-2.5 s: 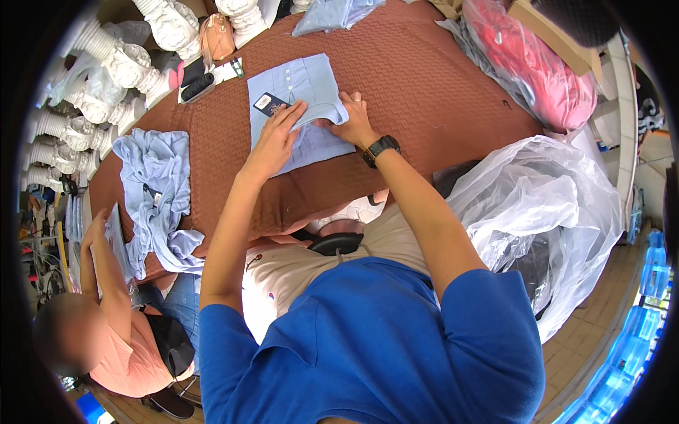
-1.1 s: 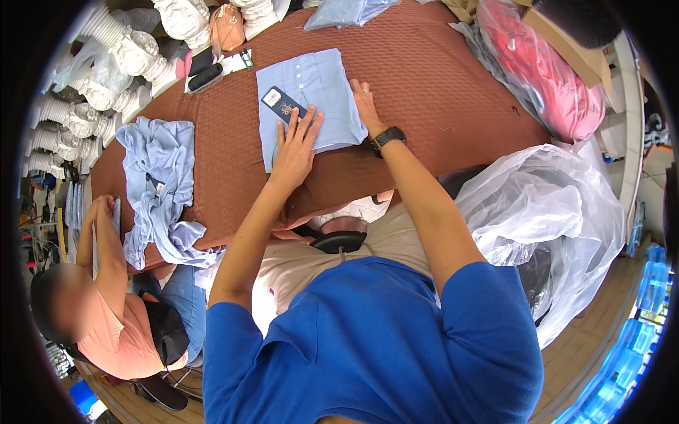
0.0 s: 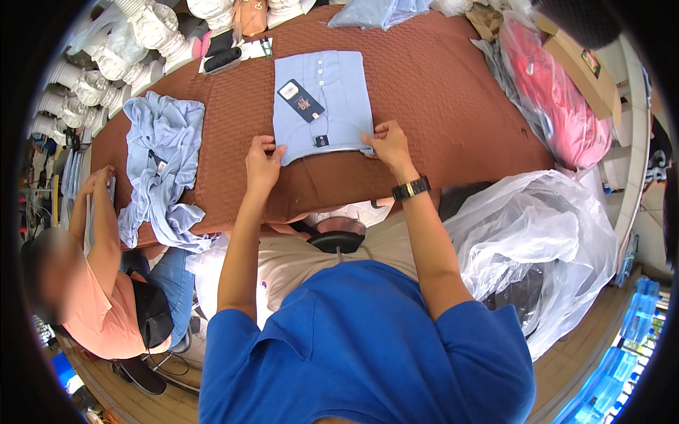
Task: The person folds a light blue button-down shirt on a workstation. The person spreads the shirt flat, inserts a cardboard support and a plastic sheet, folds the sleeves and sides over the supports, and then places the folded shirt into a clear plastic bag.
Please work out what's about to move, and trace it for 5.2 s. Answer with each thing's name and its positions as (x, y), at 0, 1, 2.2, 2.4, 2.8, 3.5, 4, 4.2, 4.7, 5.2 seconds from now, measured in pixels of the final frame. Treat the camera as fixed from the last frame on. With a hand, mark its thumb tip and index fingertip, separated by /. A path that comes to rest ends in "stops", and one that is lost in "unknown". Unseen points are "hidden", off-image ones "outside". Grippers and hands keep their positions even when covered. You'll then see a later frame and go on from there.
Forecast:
clear plastic shirt bag: hidden hidden hidden hidden hidden (396, 214) (265, 186) (239, 192) (233, 162) (244, 148)
left hand: (281, 147)/(268, 138) (322, 84)/(320, 63) (356, 124)/(359, 100) (345, 115)/(345, 92) (437, 237)/(441, 221) (355, 174)/(364, 154) (217, 185)/(221, 186) (188, 189)/(200, 183) (193, 110)/(199, 101) (240, 96)/(233, 83)
right hand: (364, 131)/(377, 128) (327, 78)/(326, 59) (392, 168)/(398, 132) (484, 250)/(494, 228) (500, 275)/(511, 266) (377, 96)/(386, 102) (350, 124)/(363, 125) (344, 122)/(350, 122) (353, 121)/(362, 122) (368, 121)/(368, 125)

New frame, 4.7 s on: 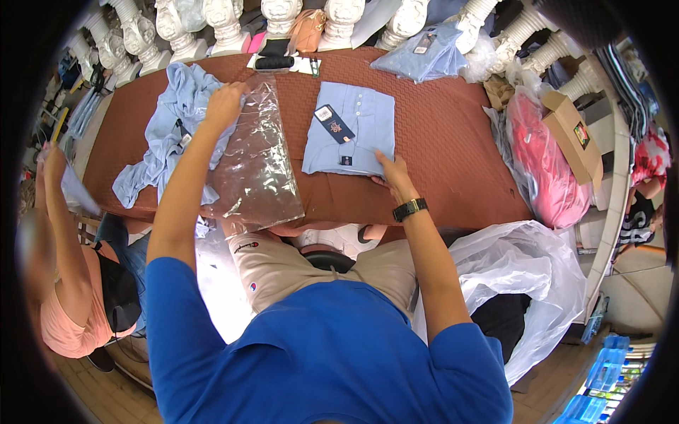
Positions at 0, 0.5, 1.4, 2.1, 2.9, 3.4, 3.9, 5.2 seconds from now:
folded light blue shirt with tag: (351, 129) (354, 132) (360, 144) (362, 169) stops
clear plastic shirt bag: (256, 159) (275, 148) (263, 149) (266, 149) (290, 89) (325, 74) (397, 33) (360, 84)
left hand: (234, 97)/(243, 91) (283, 100)/(282, 86) (332, 170)/(314, 160) (263, 84)/(258, 81) (230, 13)/(232, 12) (285, 32)/(302, 22) (347, 36)/(381, 30) (349, 120)/(378, 107)
right hand: (372, 154)/(378, 157) (384, 157)/(382, 161) (394, 167)/(392, 170) (322, 132)/(335, 107) (308, 49)/(309, 50) (360, 48)/(361, 51) (409, 45)/(408, 40) (393, 134)/(398, 123)

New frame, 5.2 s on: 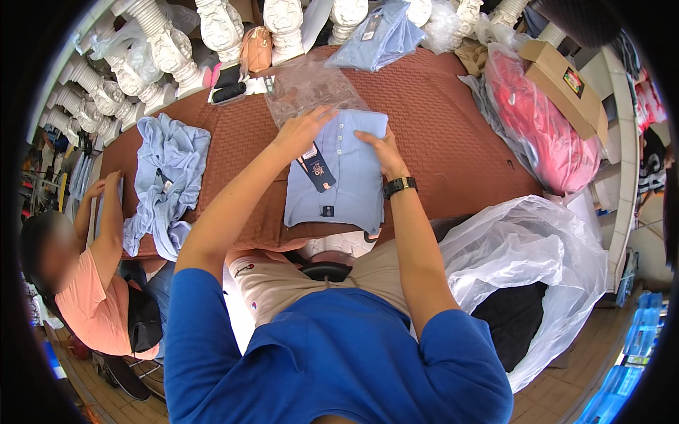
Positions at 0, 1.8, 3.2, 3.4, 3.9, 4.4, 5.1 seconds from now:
left hand: (310, 130)/(335, 109) (337, 129)/(358, 115) (320, 125)/(351, 104) (324, 128)/(355, 109) (329, 138)/(354, 126) (286, 160)/(278, 149) (287, 139)/(287, 138)
right hand: (358, 133)/(364, 119) (354, 141)/(354, 138) (347, 130)/(345, 116) (347, 129)/(341, 115) (350, 134)/(358, 123) (361, 158)/(374, 157) (293, 142)/(286, 131)

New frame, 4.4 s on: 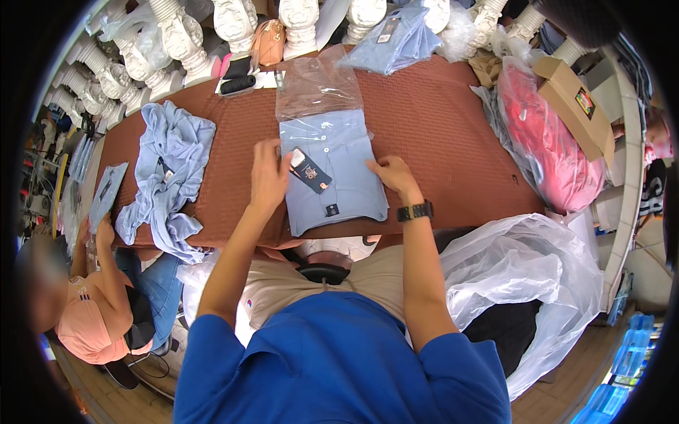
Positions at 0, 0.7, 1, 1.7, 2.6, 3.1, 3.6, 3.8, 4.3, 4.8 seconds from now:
folded light blue shirt with tag: (332, 173) (331, 170) (329, 168) (329, 171) (326, 162) (315, 166) (317, 164) (320, 165) (318, 167) (314, 168)
left hand: (292, 159)/(285, 146) (294, 136)/(294, 136) (295, 131)/(297, 125) (284, 165)/(272, 151) (279, 194)/(300, 189) (307, 192)/(312, 183) (318, 191)/(300, 181) (318, 198)/(302, 189) (352, 146)/(360, 133) (351, 113)/(351, 112)
right hand: (368, 162)/(380, 162) (300, 140)/(294, 129) (301, 131)/(296, 124) (342, 163)/(343, 138) (358, 185)/(357, 189) (336, 193)/(339, 196) (360, 169)/(370, 174) (370, 138)/(385, 134) (369, 141)/(375, 135) (351, 131)/(364, 129)

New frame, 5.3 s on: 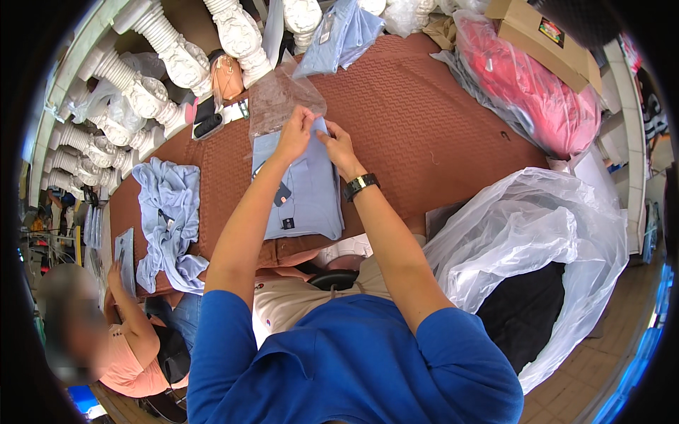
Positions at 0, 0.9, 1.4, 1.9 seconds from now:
left hand: (313, 113)/(312, 114) (323, 137)/(321, 136) (260, 178)/(246, 175) (281, 203)/(271, 199)
right hand: (319, 131)/(319, 121) (330, 141)/(336, 128) (338, 147)/(344, 125) (286, 151)/(274, 140)

